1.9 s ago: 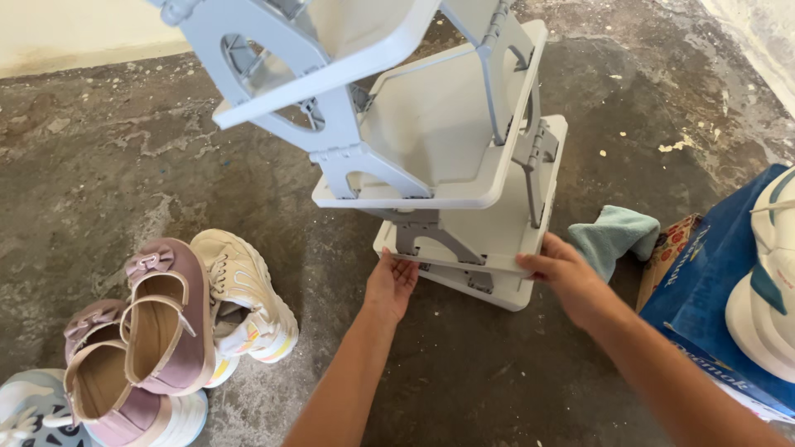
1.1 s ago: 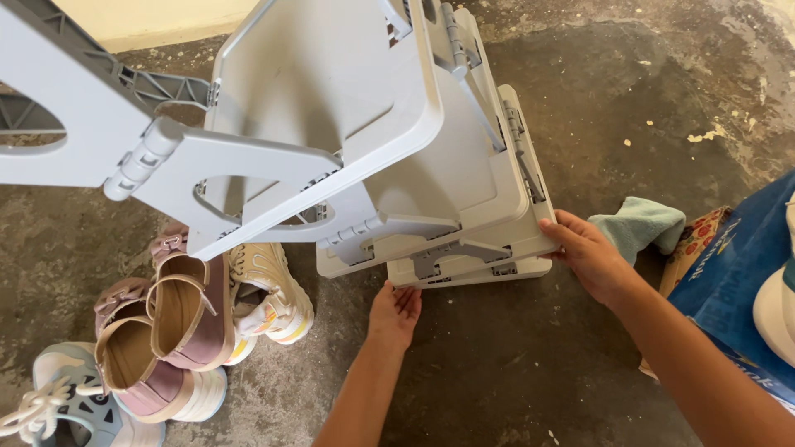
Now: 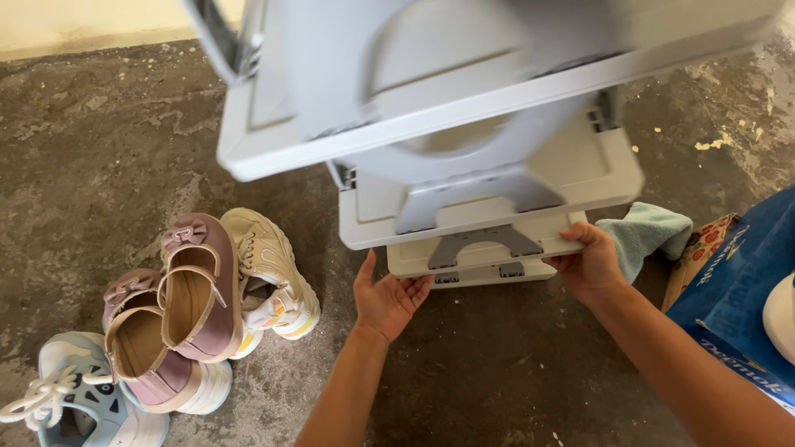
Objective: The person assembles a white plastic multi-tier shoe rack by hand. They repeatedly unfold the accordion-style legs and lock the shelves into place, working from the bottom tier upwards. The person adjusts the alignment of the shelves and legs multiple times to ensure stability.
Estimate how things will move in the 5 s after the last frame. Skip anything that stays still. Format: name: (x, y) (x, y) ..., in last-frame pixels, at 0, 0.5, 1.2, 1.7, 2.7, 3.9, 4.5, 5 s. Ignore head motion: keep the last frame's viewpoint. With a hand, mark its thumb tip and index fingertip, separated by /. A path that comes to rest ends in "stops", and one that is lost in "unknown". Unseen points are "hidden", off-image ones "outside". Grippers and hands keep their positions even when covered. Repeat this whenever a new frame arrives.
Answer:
white plastic folding shoe rack: (478, 161) (492, 152) (515, 142) (516, 143) (499, 120) (502, 133) (509, 133) (507, 138)
left hand: (371, 251)/(420, 258) (406, 240)/(415, 228) (396, 222)/(407, 216) (399, 225)/(408, 216) (393, 189)/(397, 178) (396, 195)/(403, 186) (398, 189)/(406, 181) (393, 196)/(402, 189)
right hand: (567, 232)/(552, 222) (545, 283)/(536, 245) (502, 270)/(499, 253) (503, 273)/(494, 256) (493, 251)/(476, 237) (498, 256)/(487, 233) (499, 245)/(498, 218) (497, 253)/(489, 244)

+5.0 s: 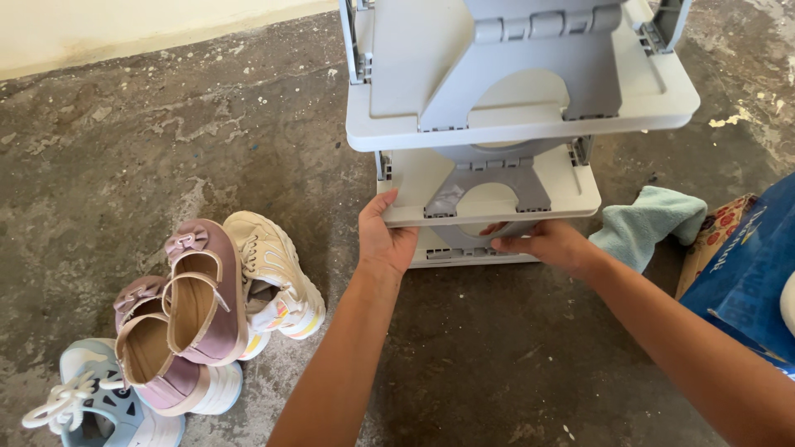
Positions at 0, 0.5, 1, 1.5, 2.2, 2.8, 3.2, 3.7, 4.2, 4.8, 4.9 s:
white plastic folding shoe rack: (503, 127) (504, 129) (496, 136) (436, 137) (470, 137) (483, 134) (484, 131) (497, 130) stops
left hand: (390, 192)/(399, 185) (433, 262)/(434, 232) (446, 251)/(445, 239) (459, 246)/(456, 231) (465, 269)/(455, 251) (466, 269)/(458, 254) (466, 280)/(455, 254) (470, 274)/(457, 247) (467, 267)/(457, 254) (464, 267)/(454, 252) (465, 276)/(453, 258)
right hand: (497, 246)/(490, 236) (493, 248)/(495, 228) (490, 256)/(492, 244) (485, 245)/(480, 242) (494, 272)/(494, 245) (566, 200)/(540, 203) (585, 200)/(553, 195) (591, 194)/(557, 192) (591, 186)/(551, 185) (586, 193)/(547, 191) (582, 196)/(545, 193)

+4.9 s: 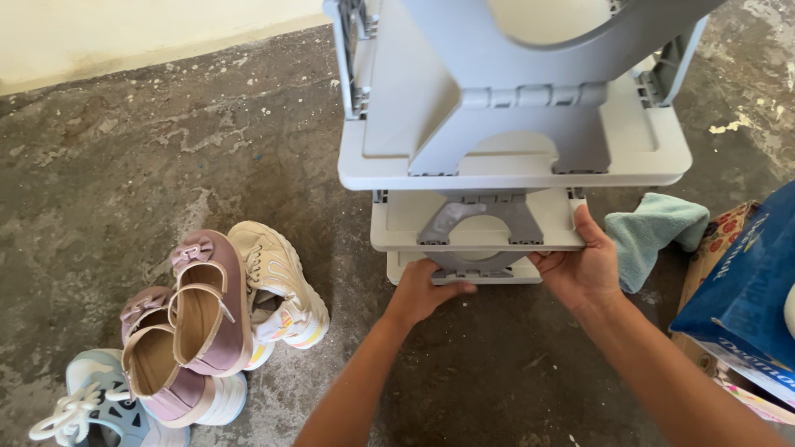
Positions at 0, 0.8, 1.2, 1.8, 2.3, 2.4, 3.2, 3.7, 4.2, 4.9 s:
left hand: (470, 285)/(457, 266) (465, 277)/(457, 259) (471, 272)/(460, 251) (470, 258)/(454, 238) (468, 245)/(461, 233) (468, 244)/(461, 230) (473, 254)/(471, 247) (470, 259)/(463, 241) (387, 252)/(409, 239) (402, 237)/(412, 230)
right hand: (585, 205)/(549, 202) (581, 205)/(544, 204) (586, 208)/(550, 208) (585, 212)/(548, 205) (517, 253)/(502, 252) (518, 252)/(499, 248) (516, 261)/(505, 248) (525, 254)/(514, 260) (532, 259)/(520, 251) (553, 246)/(530, 238)

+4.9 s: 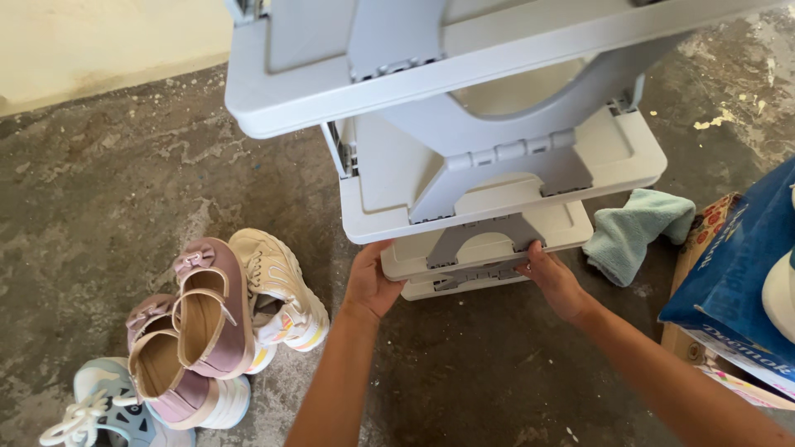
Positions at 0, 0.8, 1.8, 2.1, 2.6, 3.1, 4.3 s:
white plastic folding shoe rack: (491, 154) (502, 162) (504, 163) (502, 169) (502, 170) (494, 167) (490, 163)
left hand: (394, 239)/(404, 232) (410, 244)/(411, 232) (408, 239)/(412, 231) (406, 240)/(409, 230) (404, 243)/(407, 232) (470, 284)/(458, 266) (463, 282)/(450, 279)
right hand: (540, 243)/(520, 236) (503, 271)/(498, 259) (498, 299)/(490, 271) (495, 283)/(489, 264) (497, 287)/(493, 263) (505, 275)/(500, 264) (505, 271)/(496, 266)

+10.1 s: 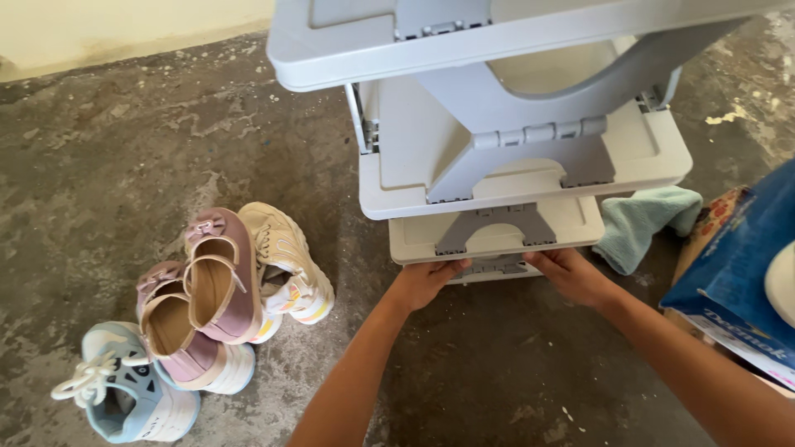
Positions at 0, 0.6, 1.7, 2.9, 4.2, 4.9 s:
white plastic folding shoe rack: (513, 144) (510, 142) (474, 125) (507, 122) (522, 124) (524, 121)
left hand: (465, 261)/(464, 249) (352, 208)/(364, 207) (397, 212)/(409, 213) (404, 227)/(410, 224) (431, 205)/(440, 202) (442, 218)/(444, 211)
right hand: (530, 254)/(518, 255) (587, 224)/(552, 225) (587, 190)/(575, 199) (585, 187)/(574, 194) (507, 248)/(498, 236) (522, 260)/(523, 235)

